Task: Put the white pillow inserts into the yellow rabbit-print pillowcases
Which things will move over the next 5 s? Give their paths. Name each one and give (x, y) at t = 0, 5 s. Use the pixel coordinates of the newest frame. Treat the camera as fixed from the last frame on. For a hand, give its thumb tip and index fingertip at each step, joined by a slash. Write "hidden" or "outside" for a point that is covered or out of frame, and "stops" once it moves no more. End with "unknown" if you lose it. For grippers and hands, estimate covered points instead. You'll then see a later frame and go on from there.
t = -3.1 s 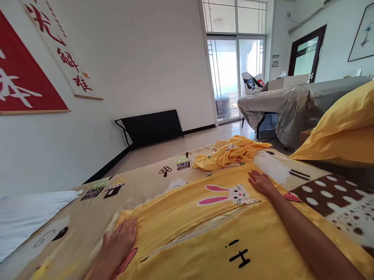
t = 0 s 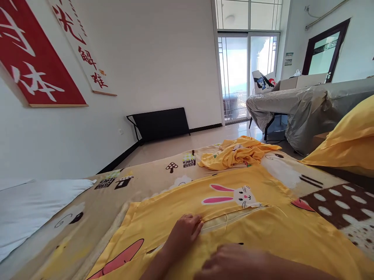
yellow rabbit-print pillowcase: (222, 227) (222, 247)
right hand: (209, 274)/(205, 263) (243, 177)/(232, 161)

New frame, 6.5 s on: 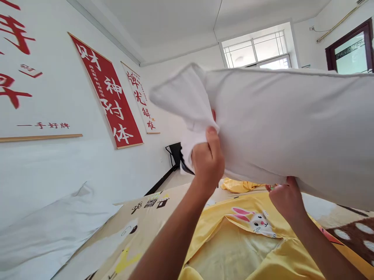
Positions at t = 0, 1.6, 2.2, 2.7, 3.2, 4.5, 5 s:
white pillow insert with dark patch: (280, 128) (209, 189) (237, 183) (225, 209) (224, 203) (237, 188) (243, 182)
left hand: (210, 129)/(208, 157) (180, 218)/(174, 200) (197, 222)/(197, 208) (206, 228)/(211, 214) (209, 229)/(203, 206) (199, 218)/(197, 200) (210, 221)/(217, 209)
right hand: (285, 172)/(278, 173) (275, 178)/(274, 178) (279, 177)/(286, 177) (229, 208)/(229, 187) (195, 188)/(200, 184) (222, 218)/(217, 222) (222, 215)/(214, 213)

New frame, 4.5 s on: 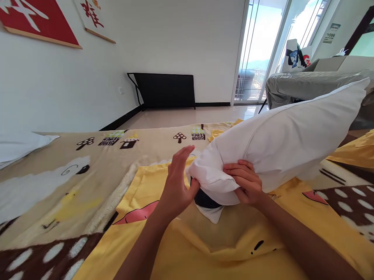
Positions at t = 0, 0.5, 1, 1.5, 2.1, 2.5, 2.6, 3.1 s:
white pillow insert with dark patch: (275, 148) (277, 141) (263, 144) (263, 143) (281, 143) (293, 146) (284, 145) (265, 145)
left hand: (197, 177)/(197, 153) (211, 180)/(224, 168) (206, 175)/(216, 165) (207, 178)/(221, 167) (211, 186)/(229, 172) (224, 193)/(239, 182) (221, 189)/(236, 181) (218, 184)/(232, 178)
right hand: (235, 181)/(227, 185) (231, 176)/(220, 173) (225, 209)/(221, 211) (217, 207)/(215, 210) (221, 197)/(219, 198) (233, 200)/(228, 208) (232, 198)/(227, 207) (234, 188)/(228, 191)

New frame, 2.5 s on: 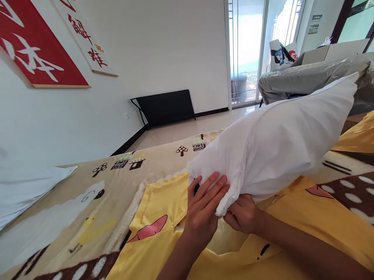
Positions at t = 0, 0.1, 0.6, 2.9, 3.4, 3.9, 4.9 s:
white pillow insert with dark patch: (275, 148) (268, 148) (253, 149) (256, 185) (266, 192) (266, 194) (251, 177)
left hand: (218, 200)/(230, 189) (216, 197)/(228, 188) (215, 193)/(226, 185) unknown
right hand: (228, 206)/(225, 215) (228, 204)/(225, 214) (230, 194)/(225, 197) (142, 235)/(161, 241) (200, 163)/(202, 168) (189, 185)/(174, 176) (199, 177)/(208, 173)

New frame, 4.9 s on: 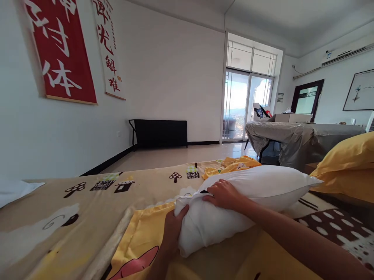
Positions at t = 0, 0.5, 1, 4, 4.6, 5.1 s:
white pillow insert with dark patch: (245, 202) (232, 190) (226, 193) (271, 204) (269, 206) (265, 205)
left hand: (190, 205)/(188, 213) (183, 210)/(181, 221) (175, 209)/(178, 215) (204, 239)/(205, 221) (204, 213)/(204, 216) (196, 208)/(196, 201)
right hand: (204, 199)/(211, 197) (191, 196)/(191, 187) unknown

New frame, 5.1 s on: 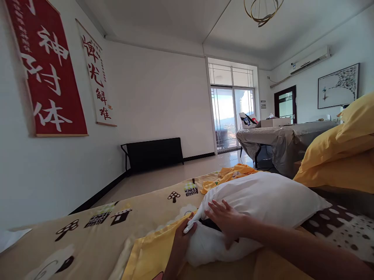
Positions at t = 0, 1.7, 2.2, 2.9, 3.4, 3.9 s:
yellow rabbit-print pillowcase: (161, 253) (217, 262) (213, 275) (161, 253) (168, 246) (178, 243)
white pillow insert with dark patch: (257, 208) hidden (262, 202) (259, 220) (268, 220) (272, 220)
left hand: (196, 222)/(196, 217) (191, 259)/(196, 251) (196, 245)/(197, 248) (193, 232)/(195, 232) (186, 237)/(190, 236) (172, 271)/(174, 271)

